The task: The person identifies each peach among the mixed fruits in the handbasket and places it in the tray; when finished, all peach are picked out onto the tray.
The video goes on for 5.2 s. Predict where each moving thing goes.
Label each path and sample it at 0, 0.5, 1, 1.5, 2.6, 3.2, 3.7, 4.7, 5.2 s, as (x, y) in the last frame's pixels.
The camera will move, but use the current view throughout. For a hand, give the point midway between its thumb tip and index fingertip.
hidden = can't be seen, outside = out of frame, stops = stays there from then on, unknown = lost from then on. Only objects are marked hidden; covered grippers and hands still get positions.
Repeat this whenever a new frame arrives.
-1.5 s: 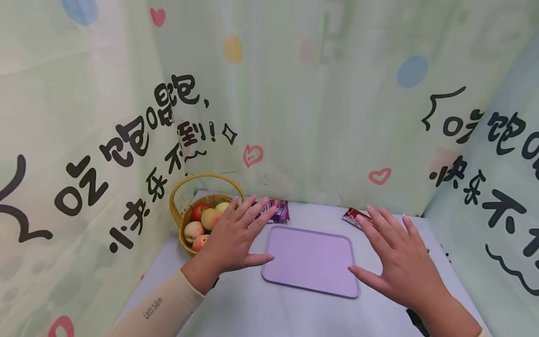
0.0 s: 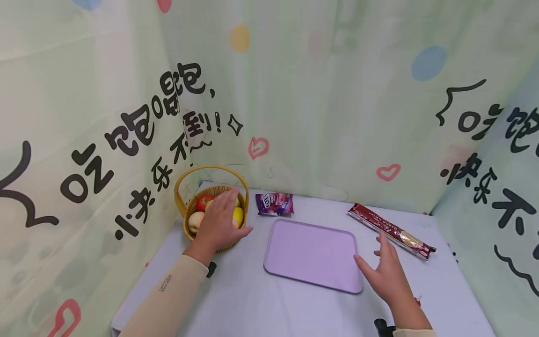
pale cream-pink peach: hidden (229, 224) (229, 224) (229, 224) (230, 224) (229, 224) (230, 221) (264, 221) (276, 223)
left hand: (253, 208) (246, 209) (245, 213) (244, 217) (244, 222) (242, 222) (243, 218) (278, 220) (290, 221)
right hand: (372, 240) (369, 258) (365, 266) (366, 277) stops

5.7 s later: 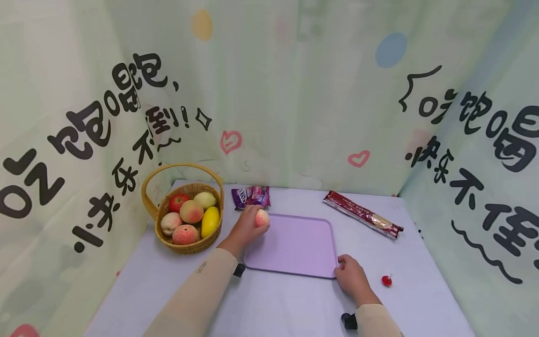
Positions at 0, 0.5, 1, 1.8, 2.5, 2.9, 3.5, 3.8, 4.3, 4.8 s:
pale cream-pink peach: (260, 219) (266, 223) (270, 223) (267, 223) (260, 230) (259, 234) stops
left hand: (273, 215) (279, 218) (282, 218) (280, 217) (275, 216) (274, 217) (272, 216) (268, 216) (263, 216) (250, 210)

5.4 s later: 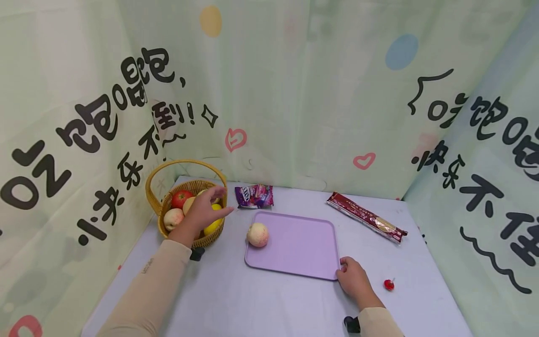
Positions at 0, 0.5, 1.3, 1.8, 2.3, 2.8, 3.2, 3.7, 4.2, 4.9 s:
yellow-orange peach: (192, 207) (192, 207) (192, 207) (192, 207) (197, 207) (197, 208) (197, 208) (196, 207) (197, 204) (202, 202)
left hand: (238, 197) (228, 192) (219, 193) (214, 198) (211, 203) (210, 204) (210, 205) (208, 203) (209, 200) (215, 198)

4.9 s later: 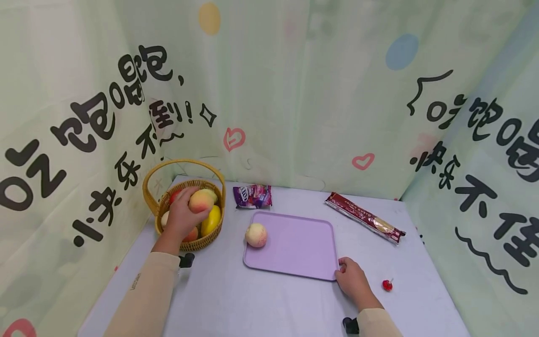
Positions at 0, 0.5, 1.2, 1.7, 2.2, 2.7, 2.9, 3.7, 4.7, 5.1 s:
yellow-orange peach: (200, 202) (209, 201) (233, 207) (250, 217) (262, 225) (273, 227) (278, 227) (288, 229) (292, 231) (293, 229)
left hand: (213, 198) (222, 197) (245, 204) (263, 213) (273, 220) (285, 222) (289, 223) (299, 224) (302, 225) (303, 221)

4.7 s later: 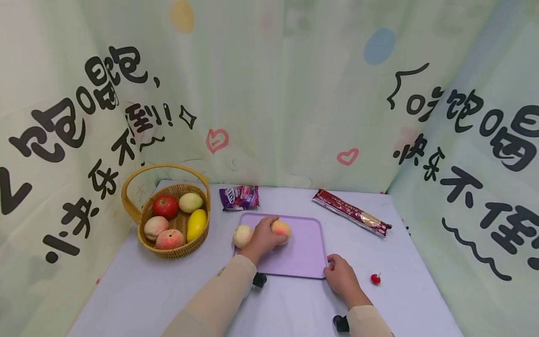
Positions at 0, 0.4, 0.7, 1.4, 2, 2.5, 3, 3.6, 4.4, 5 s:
left hand: (290, 224) (291, 220) (290, 219) (289, 215) (278, 218) (257, 216) (233, 216) (213, 212) (194, 214) (187, 221)

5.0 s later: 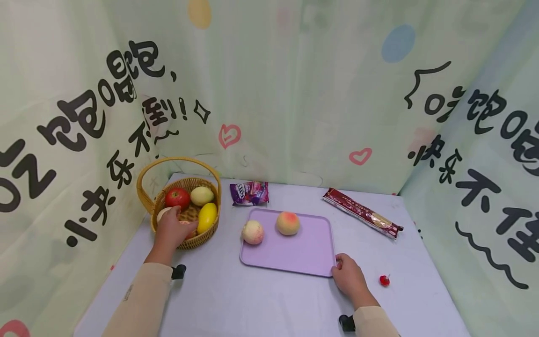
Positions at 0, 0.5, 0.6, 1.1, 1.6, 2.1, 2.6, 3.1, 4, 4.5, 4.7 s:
rosy pink peach: (183, 230) (187, 228) (187, 228) (186, 226) (184, 222) (182, 216) (182, 212) (187, 211) (202, 213) (212, 216) (217, 218)
left hand: (198, 213) (201, 222) (201, 222) (199, 220) (198, 214) (195, 206) (196, 204) (199, 203) (214, 204) (225, 208) (230, 210)

